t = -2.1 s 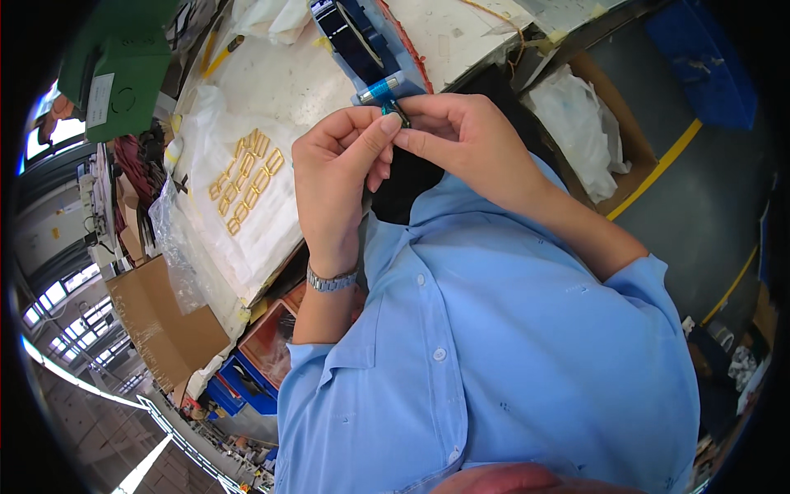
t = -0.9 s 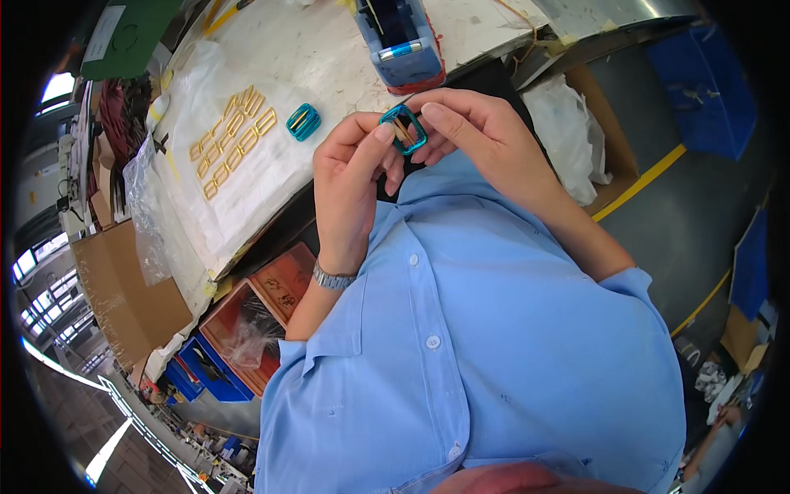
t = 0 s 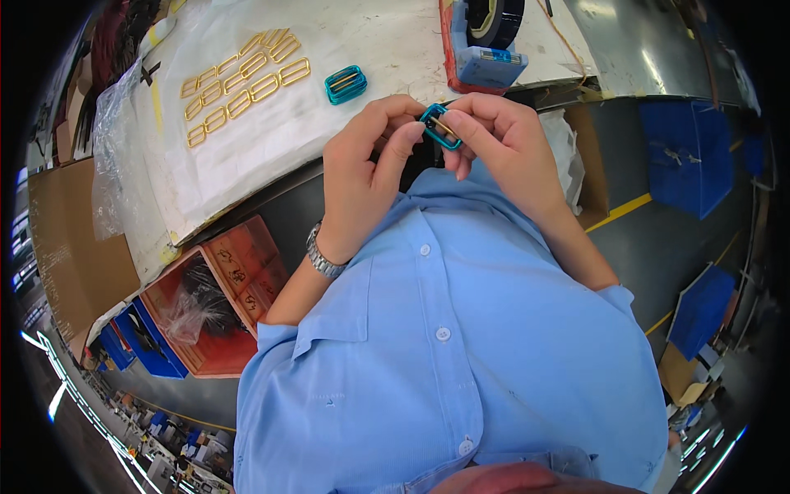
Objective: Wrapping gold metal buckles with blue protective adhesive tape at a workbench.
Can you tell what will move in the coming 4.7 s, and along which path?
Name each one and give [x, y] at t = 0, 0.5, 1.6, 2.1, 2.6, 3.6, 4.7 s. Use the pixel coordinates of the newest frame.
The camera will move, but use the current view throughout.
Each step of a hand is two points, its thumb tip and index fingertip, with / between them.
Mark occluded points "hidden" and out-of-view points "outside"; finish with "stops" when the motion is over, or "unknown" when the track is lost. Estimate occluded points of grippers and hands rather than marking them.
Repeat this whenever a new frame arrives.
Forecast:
gold metal buckle wrapped in blue tape: [442, 126] [400, 147] [342, 80] [348, 76] stops
gold metal buckle: [294, 72] [294, 72] [294, 72] [294, 72] [289, 67] outside [471, 140]
strip of blue adhesive tape: [501, 56] [501, 56] [501, 56] [501, 56] [487, 57] [496, 65] [495, 95]
left hand: [414, 126]/[417, 115] [389, 161]/[391, 147] [337, 99]/[328, 70] [294, 86]/[282, 73] [285, 81]/[287, 73] outside [471, 162]/[468, 149]
right hand: [449, 114]/[439, 131] [400, 130]/[398, 155] [419, 128]/[400, 127] [496, 122]/[477, 118] [504, 58]/[506, 52] [500, 85]/[498, 81] [493, 182]/[470, 138]

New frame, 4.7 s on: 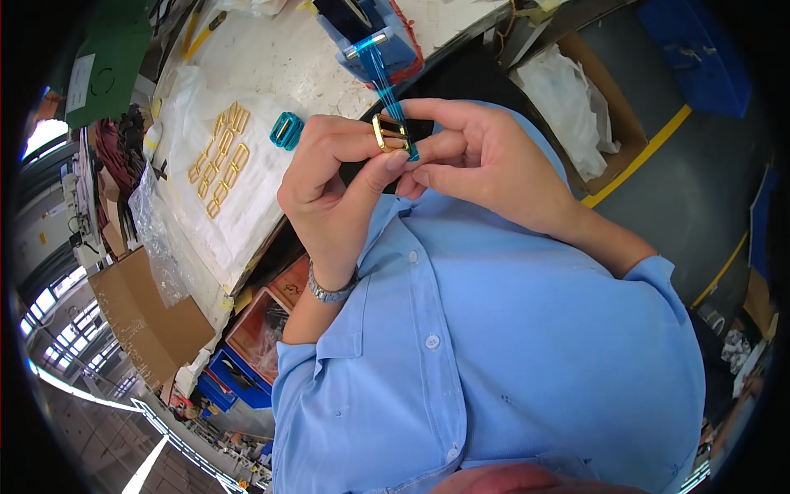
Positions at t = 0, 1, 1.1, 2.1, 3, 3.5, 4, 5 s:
gold metal buckle: [391, 135] [388, 120] [388, 119] [387, 109] stops
strip of blue adhesive tape: [383, 84] [375, 69] [375, 68] [373, 63] [371, 59] [371, 55] [374, 63] [373, 63]
left hand: [399, 157]/[386, 147] [386, 128]/[381, 135] [386, 125]/[382, 132] [371, 99]/[377, 104] [377, 103]/[386, 102] stops
right hand: [420, 169]/[391, 133] [406, 160]/[378, 125] [405, 159]/[377, 124] [404, 145]/[385, 94] [417, 147]/[385, 79] [407, 153]/[378, 71] [422, 107]/[423, 124] [427, 154]/[412, 118]

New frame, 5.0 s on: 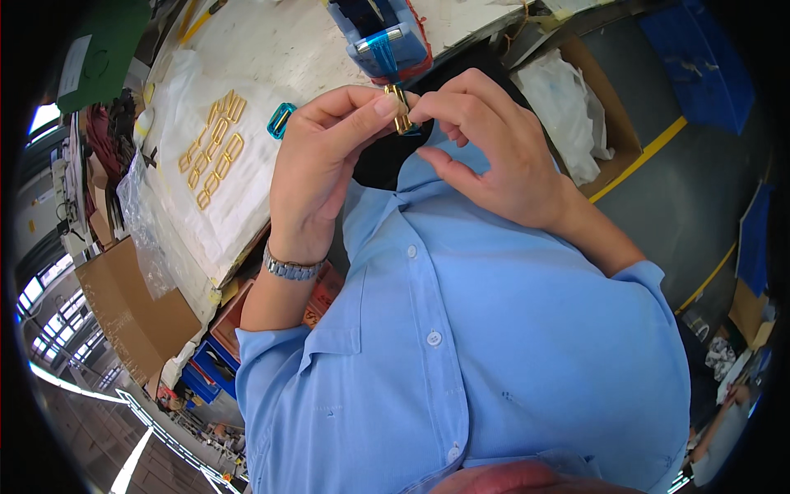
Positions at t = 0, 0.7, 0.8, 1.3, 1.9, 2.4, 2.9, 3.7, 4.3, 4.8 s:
gold metal buckle: [399, 109] [404, 106] [405, 106] [401, 109] [398, 107] [392, 96] [391, 77] [415, 103] [402, 86] [392, 83]
left hand: [383, 101]/[395, 101] [389, 99]/[402, 96] [391, 100]/[403, 97] [390, 100]/[402, 100] [386, 99]/[397, 104] [376, 80]/[391, 93] [378, 77]/[393, 94] [417, 121]/[406, 117] [383, 68]/[395, 82] [367, 59]/[376, 84]
right hand: [431, 155]/[421, 117] [427, 146]/[430, 137] [426, 149]/[430, 142] [417, 147]/[428, 141] [411, 137]/[422, 115] [391, 122]/[387, 58] [387, 93]/[387, 65] [405, 78]/[404, 113] [386, 53]/[383, 88] [404, 83]/[377, 87]

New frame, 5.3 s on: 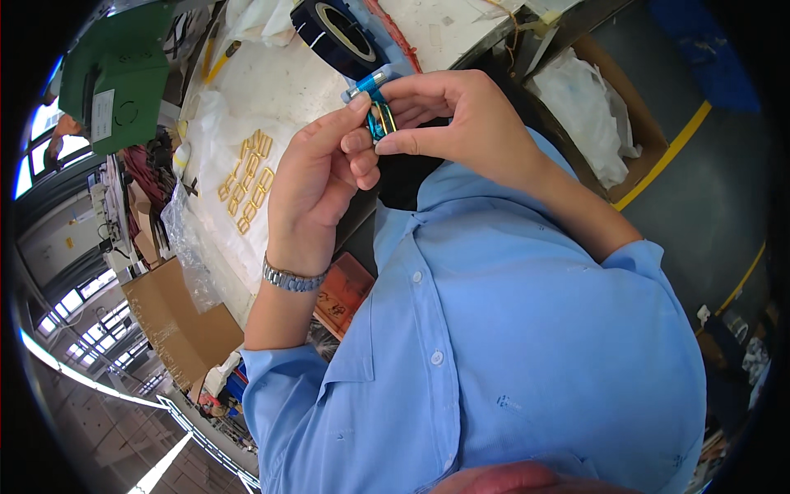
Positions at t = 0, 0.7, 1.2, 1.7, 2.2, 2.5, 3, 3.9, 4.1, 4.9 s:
gold metal buckle: [380, 121] [389, 127] [388, 120] [409, 127] [394, 173] [392, 188] [387, 204] [307, 175] [294, 162] [300, 158]
left hand: [353, 93]/[359, 121] [367, 109]/[380, 123] [395, 139]/[382, 108] [416, 149]/[408, 117] [403, 185]/[391, 145] [402, 193]/[391, 155] [382, 191]/[379, 175] [332, 183]/[312, 163] [312, 166]/[294, 152] [272, 185]/[268, 181]
right hand: [387, 150]/[376, 103] [390, 148]/[390, 128] [391, 137]/[391, 122] [409, 137]/[403, 129] [425, 186]/[400, 146] [421, 192]/[399, 163] [408, 184]/[410, 180] [343, 166]/[343, 167] [368, 176]/[359, 176] [421, 48]/[415, 43]

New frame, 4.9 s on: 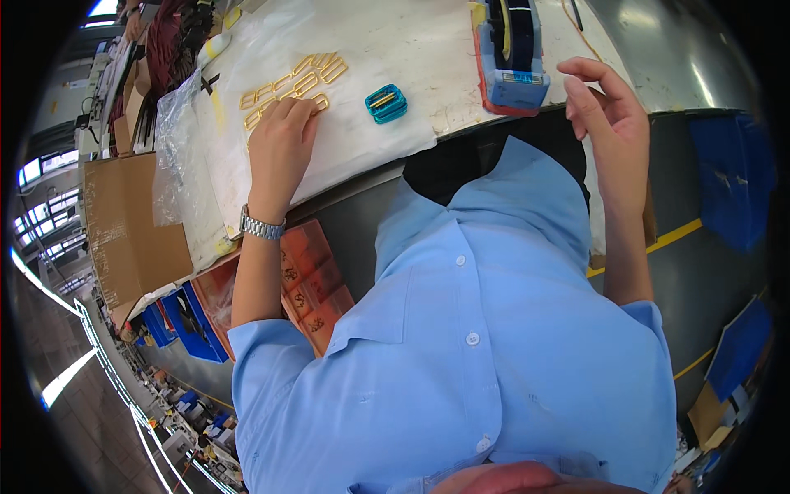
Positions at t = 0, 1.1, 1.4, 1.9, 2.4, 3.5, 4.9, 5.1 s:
gold metal buckle: [314, 105] [522, 15] [499, 101] [499, 154] [502, 151] [502, 146] [499, 125] [496, 122]
strip of blue adhesive tape: [522, 78] [517, 75] [531, 116] [529, 114] [526, 106] [525, 102] [518, 90] [518, 89]
left hand: [312, 117]/[310, 111] [502, 1]/[507, 0] [478, 106]/[482, 97] [492, 175]/[492, 160] [494, 167]/[496, 154] [493, 156]/[495, 145] [482, 109]/[485, 120] [483, 106]/[486, 118]
right hand: [570, 81]/[561, 73] [510, 76]/[515, 72] [525, 151]/[521, 150] [520, 175]/[506, 167] [520, 179]/[506, 135] [503, 177]/[510, 127] [497, 156]/[496, 114] [491, 156]/[506, 109]

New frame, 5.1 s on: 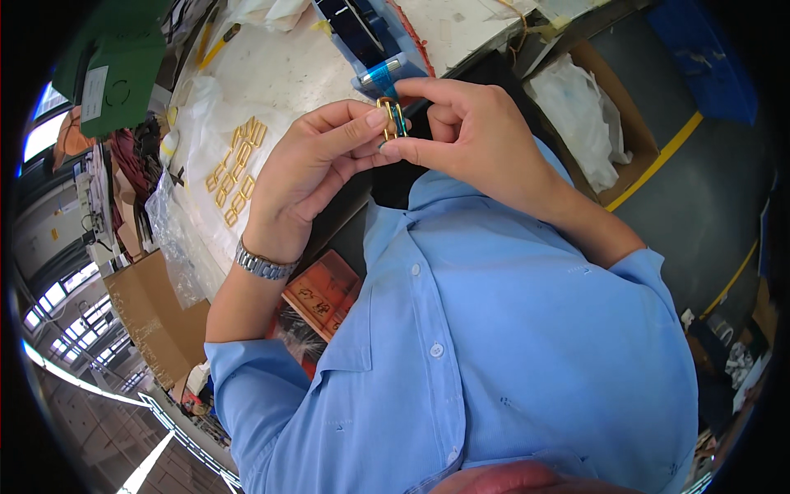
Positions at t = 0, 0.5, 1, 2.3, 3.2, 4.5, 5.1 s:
gold metal buckle: [391, 120] [392, 109] [388, 101] [398, 110] [396, 119] [394, 106] [416, 148]
left hand: [370, 112]/[382, 120] [370, 97]/[391, 108] [402, 138]/[387, 117] [384, 102]/[391, 108] [371, 96]/[375, 123] [378, 81]/[373, 116] [397, 125]/[404, 145]
right hand: [396, 156]/[404, 98] [389, 137]/[385, 92] [393, 112]/[387, 103] [389, 82]/[382, 107] [394, 148]/[377, 134] [388, 127]/[385, 108] [415, 171]/[404, 111]

